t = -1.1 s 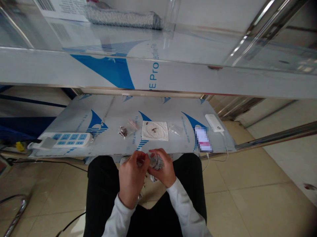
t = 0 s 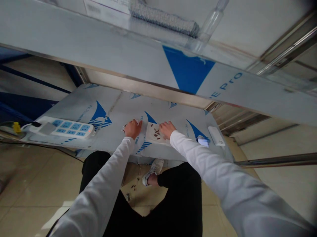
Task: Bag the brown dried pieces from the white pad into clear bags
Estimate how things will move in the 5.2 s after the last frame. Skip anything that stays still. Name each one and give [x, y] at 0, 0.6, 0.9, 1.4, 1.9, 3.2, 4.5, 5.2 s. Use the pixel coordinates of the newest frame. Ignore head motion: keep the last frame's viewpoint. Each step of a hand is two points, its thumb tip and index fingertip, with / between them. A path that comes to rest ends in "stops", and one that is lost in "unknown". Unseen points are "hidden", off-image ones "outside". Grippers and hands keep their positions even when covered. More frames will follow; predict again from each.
small clear zip bag: [161, 130] [181, 135] hidden hidden hidden hidden hidden hidden
small clear zip bag: hidden [138, 127] [156, 146] [167, 168] [168, 171] [172, 131] hidden hidden
small clear zip bag: hidden hidden hidden hidden hidden [137, 125] [156, 157] [147, 167]
left hand: [141, 122]/[136, 125] [137, 126]/[135, 127] [157, 143]/[155, 144] [161, 166]/[160, 170] [159, 164]/[158, 169] [138, 127]/[136, 129] [158, 158]/[156, 156] [149, 164]/[148, 166]
right hand: [164, 136]/[160, 129] [177, 134]/[180, 129] [157, 141]/[151, 141] [171, 171]/[169, 159] [160, 183]/[163, 159] [172, 135]/[172, 125] [159, 162]/[158, 148] [148, 167]/[145, 167]

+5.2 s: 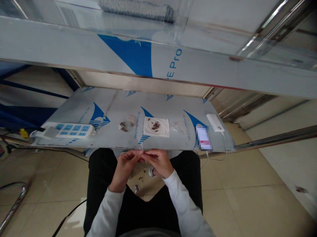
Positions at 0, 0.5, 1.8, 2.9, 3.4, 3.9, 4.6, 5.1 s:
small clear zip bag: [142, 156] [159, 158] [157, 122] hidden hidden hidden hidden hidden
small clear zip bag: hidden hidden hidden [145, 139] [159, 148] [160, 149] [160, 152] [157, 149]
left hand: [144, 153]/[144, 156] [151, 158]/[150, 163] [127, 145]/[126, 150] [141, 146]/[141, 143] [159, 147]/[158, 146] [161, 147]/[160, 148] [157, 152]/[156, 154] [148, 142]/[150, 143]
right hand: [142, 156]/[140, 157] [165, 156]/[161, 151] [161, 125]/[156, 121] [146, 136]/[146, 134] [159, 156]/[158, 143] [162, 150]/[159, 148] [165, 157]/[161, 144] [154, 152]/[154, 142]

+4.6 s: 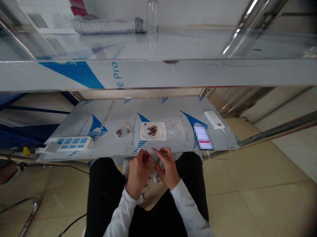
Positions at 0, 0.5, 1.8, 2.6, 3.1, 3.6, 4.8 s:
small clear zip bag: [153, 157] [149, 154] [160, 124] hidden hidden hidden hidden
small clear zip bag: hidden hidden [124, 129] [160, 151] [154, 160] [151, 164] [152, 126]
left hand: [150, 157]/[149, 159] [139, 148]/[142, 149] [121, 129]/[121, 131] [162, 158]/[160, 159] [153, 164]/[149, 170] [144, 163]/[145, 171] [116, 158]/[118, 166]
right hand: [158, 162]/[153, 148] [147, 157]/[145, 148] [161, 128]/[159, 122] [161, 155]/[158, 158] [161, 164]/[161, 168] [144, 177]/[146, 147] [154, 130]/[152, 126]

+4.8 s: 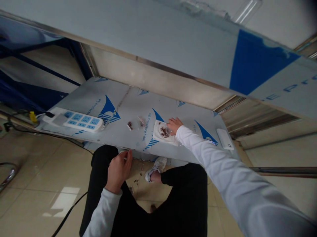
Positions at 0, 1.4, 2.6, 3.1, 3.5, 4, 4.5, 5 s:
small clear zip bag: [168, 128] [166, 130] [171, 129] [185, 125] [193, 136] stops
small clear zip bag: hidden hidden hidden hidden [139, 122] [166, 139] [164, 166] [161, 166]
left hand: [131, 153]/[130, 161] [160, 141]/[157, 138] [164, 132]/[164, 131] [155, 126]/[153, 126] [145, 123]/[142, 124] [158, 144]/[155, 145] [164, 164]/[161, 162] [164, 167]/[161, 165]
right hand: [170, 133]/[168, 127] [172, 136]/[169, 129] [175, 129]/[170, 127] [190, 125]/[188, 124] unknown

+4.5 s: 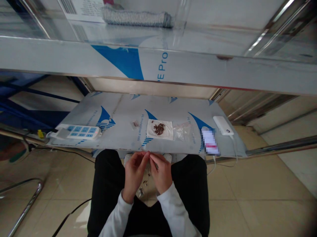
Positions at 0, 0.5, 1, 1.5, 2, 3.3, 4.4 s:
small clear zip bag: [149, 157] [148, 158] [149, 156] [153, 160] [157, 166] [161, 125] [184, 128]
small clear zip bag: [136, 124] [136, 124] [136, 124] [136, 124] [136, 124] [136, 124] [129, 127]
left hand: [148, 156]/[147, 155] [149, 158]/[148, 157] [150, 159]/[151, 160] [148, 161]/[148, 164] [151, 161]/[152, 168] unknown
right hand: [151, 157]/[144, 153] [150, 160]/[147, 160] [153, 158]/[151, 160] [161, 162]/[159, 153] [152, 184]/[150, 155] [164, 129]/[161, 124] [181, 129]/[191, 123]

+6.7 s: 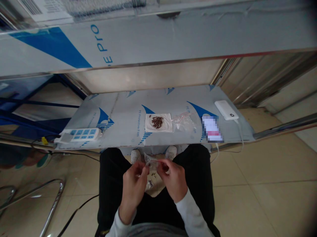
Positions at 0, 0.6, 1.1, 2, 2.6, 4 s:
small clear zip bag: [152, 163] [155, 166] [159, 119] [153, 117] [185, 118] hidden
left hand: [149, 166]/[148, 171] [144, 162]/[143, 172] [117, 180]/[114, 170] [115, 175]/[113, 167] [115, 175]/[113, 167] [117, 174]/[115, 167]
right hand: [160, 165]/[157, 161] [149, 175]/[151, 160] [159, 124]/[159, 118] [157, 120]/[155, 119] [178, 121]/[183, 113] unknown

